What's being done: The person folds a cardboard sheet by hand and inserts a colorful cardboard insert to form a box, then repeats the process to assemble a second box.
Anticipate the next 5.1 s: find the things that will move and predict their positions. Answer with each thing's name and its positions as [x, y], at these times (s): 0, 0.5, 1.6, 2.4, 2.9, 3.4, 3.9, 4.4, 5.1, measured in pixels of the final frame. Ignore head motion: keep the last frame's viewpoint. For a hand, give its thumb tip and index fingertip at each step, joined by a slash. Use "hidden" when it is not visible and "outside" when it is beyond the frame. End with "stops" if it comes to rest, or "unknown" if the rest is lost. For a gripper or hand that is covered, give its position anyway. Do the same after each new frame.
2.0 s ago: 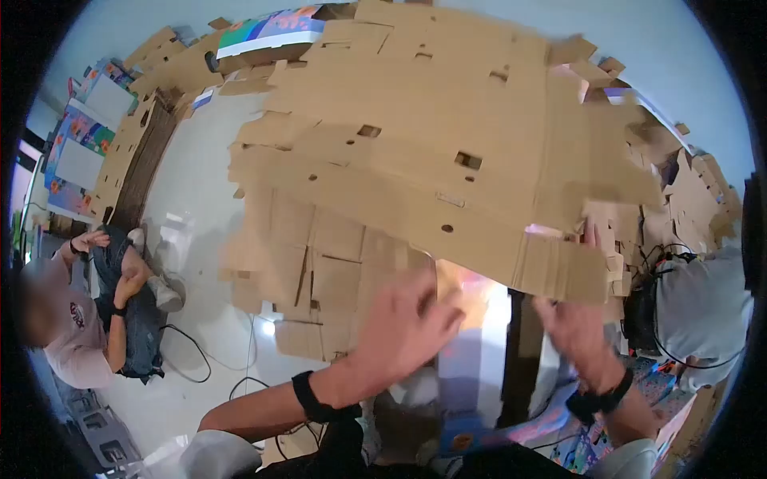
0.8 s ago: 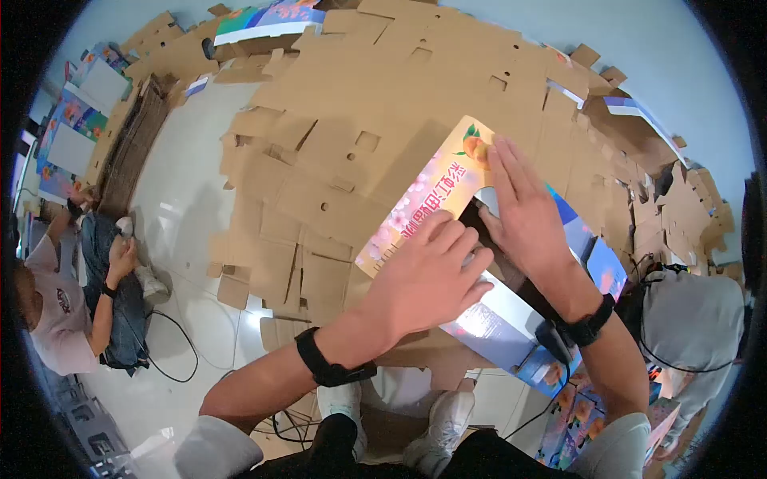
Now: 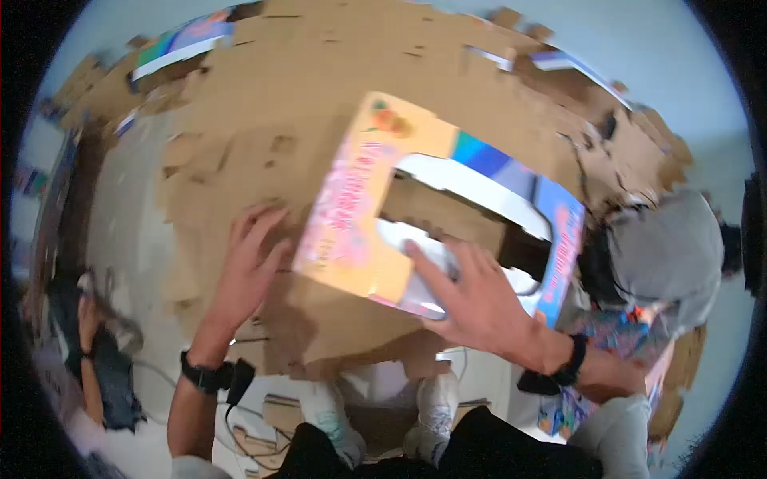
colorful peach-print cardboard box: [441, 216] [679, 250] hidden hidden hidden hidden hidden hidden hidden
cardboard sheet folding into a peach-print box: [306, 180] [306, 180] [275, 215] [332, 171] [342, 156] [376, 160] [357, 187] [372, 180] [371, 181]
left hand: [284, 247]/[283, 214] [200, 212]/[187, 193] [219, 244]/[217, 230] [237, 295]/[246, 286] [197, 307]/[197, 264] [266, 248]/[272, 233] [307, 330]/[300, 281] [312, 305]/[294, 256] [306, 296]/[283, 243]
right hand: [432, 317]/[415, 244] [672, 323]/[711, 287] [529, 183]/[529, 150] [481, 96]/[498, 86] [549, 140]/[558, 147] [493, 262]/[491, 256] [465, 323]/[466, 318] [530, 307]/[519, 271] [549, 272]/[531, 258]

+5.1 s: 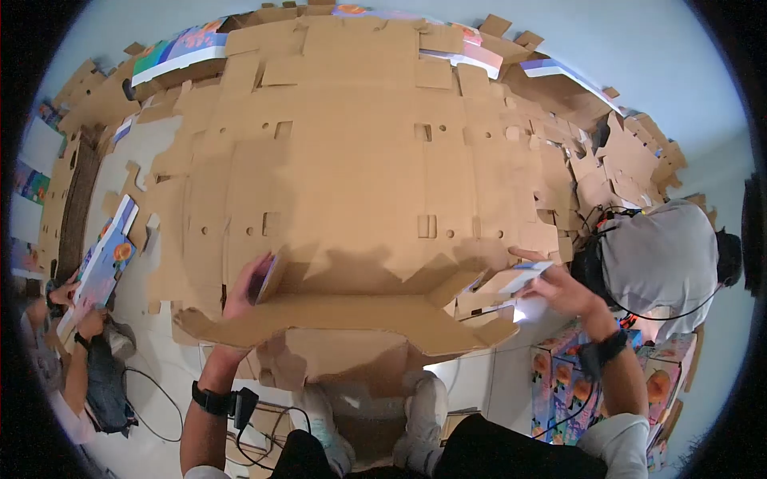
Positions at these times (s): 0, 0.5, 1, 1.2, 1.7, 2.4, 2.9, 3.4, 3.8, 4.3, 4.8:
cardboard sheet folding into a peach-print box: [354, 192] [350, 194] [362, 207] [362, 214] [349, 220] [332, 217] [390, 216] [394, 212] [384, 218] [393, 212] [385, 205]
left hand: [291, 304]/[270, 252] [295, 317]/[277, 264] [324, 330]/[310, 291] [330, 331]/[319, 298] [225, 320]/[217, 300] [231, 307]/[213, 254] [379, 343]/[393, 330] [389, 317]/[421, 302] [315, 308]/[332, 301] [354, 366]/[369, 335] [320, 256]/[278, 226]
right hand: [534, 280]/[516, 267] [510, 273]/[511, 264] [474, 308]/[480, 306] [407, 297]/[424, 293] [457, 237]/[500, 189] [447, 215]/[474, 176] [440, 225]/[471, 177] [492, 293]/[474, 271] [477, 331]/[465, 276] [477, 326]/[466, 317] [478, 251]/[492, 215]

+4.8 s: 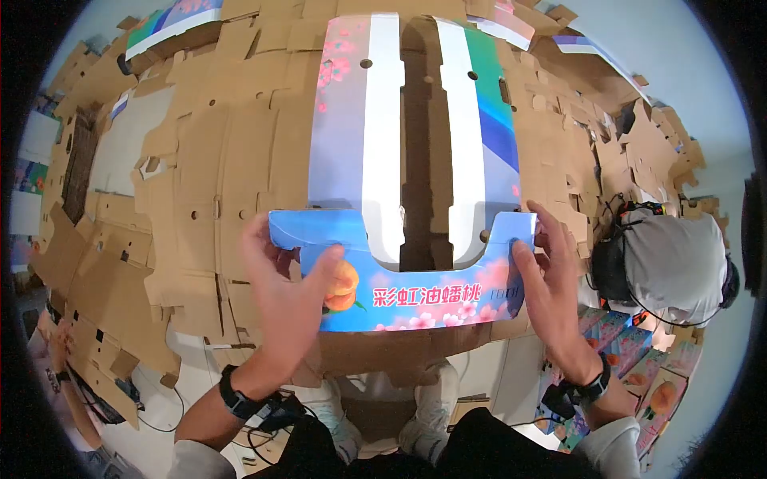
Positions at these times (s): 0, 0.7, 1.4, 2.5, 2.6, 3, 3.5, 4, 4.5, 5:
cardboard sheet folding into a peach-print box: [413, 186] [413, 178] [406, 227] [420, 312] [421, 308] [421, 308] [365, 295] [384, 297] [397, 295] [386, 292]
left hand: [333, 246]/[282, 209] [312, 198]/[314, 206] [293, 307]/[301, 307] [314, 369]/[311, 355] [313, 333]/[307, 323] [413, 283]/[410, 214] [294, 253]/[287, 215] [371, 255]/[345, 239] [431, 293]/[445, 226] [427, 290]/[424, 233]
right hand: [516, 245]/[532, 204] [527, 226]/[519, 214] [484, 333]/[497, 295] [494, 398]/[476, 367] [508, 354]/[493, 336] [473, 280]/[493, 212] [391, 241]/[413, 181] [427, 239]/[456, 241] [528, 172]/[526, 165] [455, 175]/[470, 154]

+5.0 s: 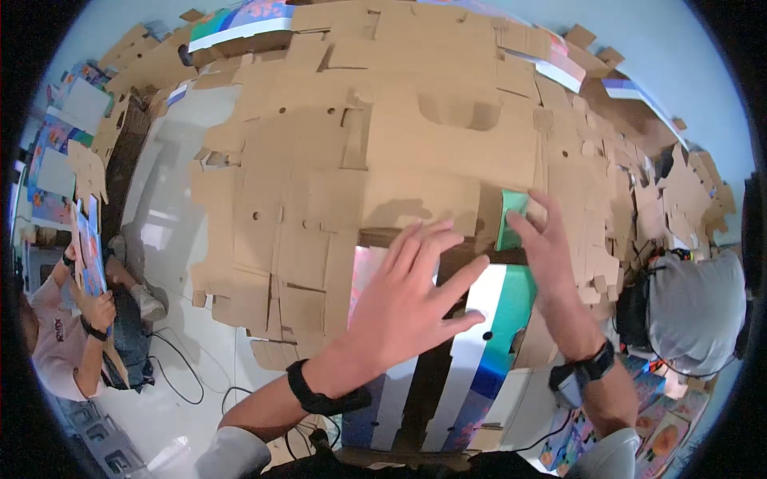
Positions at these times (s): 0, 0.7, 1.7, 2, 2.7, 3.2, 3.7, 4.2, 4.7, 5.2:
cardboard sheet folding into a peach-print box: [437, 311] [435, 303] [410, 344] [407, 351] [425, 348] [423, 346] [428, 321] [431, 315] [417, 258] [417, 267]
left hand: [476, 314]/[482, 263] [398, 237]/[394, 212] [339, 301]/[356, 268] [316, 309]/[339, 290] [378, 345]/[390, 330] [437, 372]/[431, 344] [475, 276]/[457, 230] [475, 279]/[469, 244] [460, 180]/[451, 130] [443, 196]/[452, 162]
right hand: [510, 213]/[523, 194] [499, 219]/[517, 200] [501, 329]/[523, 287] [534, 328]/[528, 297] [500, 363]/[528, 304] [503, 363]/[498, 349] [548, 237]/[524, 246] [502, 330]/[517, 285] [526, 239]/[525, 202] [506, 187]/[491, 183]

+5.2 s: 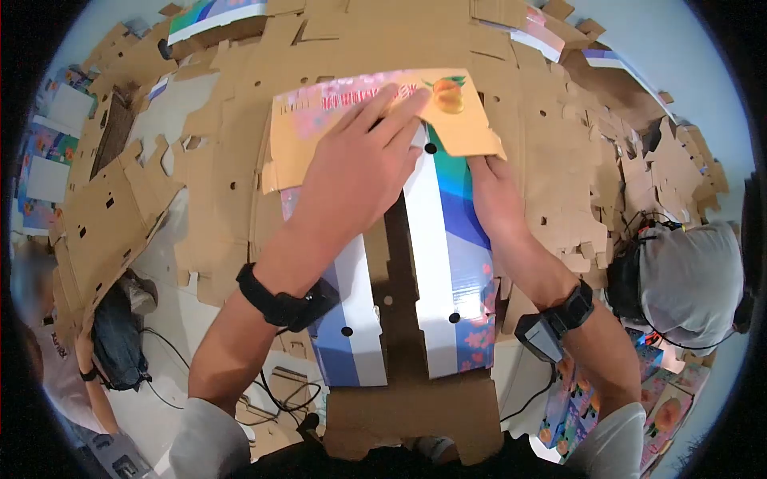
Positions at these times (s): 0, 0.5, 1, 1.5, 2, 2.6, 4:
cardboard sheet folding into a peach-print box: [389, 228] [388, 231] [390, 229] [382, 235] [379, 230] [381, 226] [378, 238]
left hand: [410, 153]/[417, 118] [404, 149]/[412, 127] [391, 154]/[405, 147] [298, 178]/[284, 156] [287, 177]/[279, 187] [282, 179]/[284, 189] [346, 209]/[313, 128]
right hand: [477, 144]/[463, 144] [471, 115]/[476, 143] [472, 126]/[476, 143] [470, 126]/[470, 99] [475, 130]/[452, 98] [473, 131]/[452, 100] [426, 215]/[435, 129]

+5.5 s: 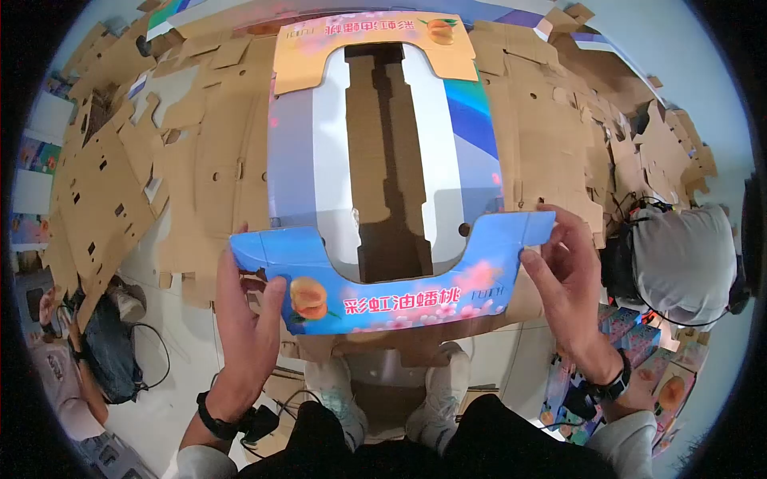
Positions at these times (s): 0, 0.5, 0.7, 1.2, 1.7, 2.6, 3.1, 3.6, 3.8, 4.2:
cardboard sheet folding into a peach-print box: [386, 180] [382, 176] [382, 177] [377, 178] [383, 168] [384, 220] [377, 214] [397, 254] [428, 266] [537, 316]
left hand: [274, 283]/[260, 252] [272, 257]/[266, 232] [267, 246]/[267, 223] [279, 240]/[268, 206] [361, 272]/[356, 257] [364, 219]/[360, 190] [368, 182]/[345, 161] [305, 232]/[301, 197] [370, 285]/[318, 210] [460, 398]/[490, 357]
right hand: [524, 258]/[540, 211] [503, 244]/[501, 201] [509, 250]/[507, 212] [496, 241]/[499, 211] [413, 277]/[414, 256] [431, 152]/[437, 61] [411, 147]/[400, 65] [352, 231]/[374, 197] [360, 195]/[404, 168] [525, 396]/[640, 186]

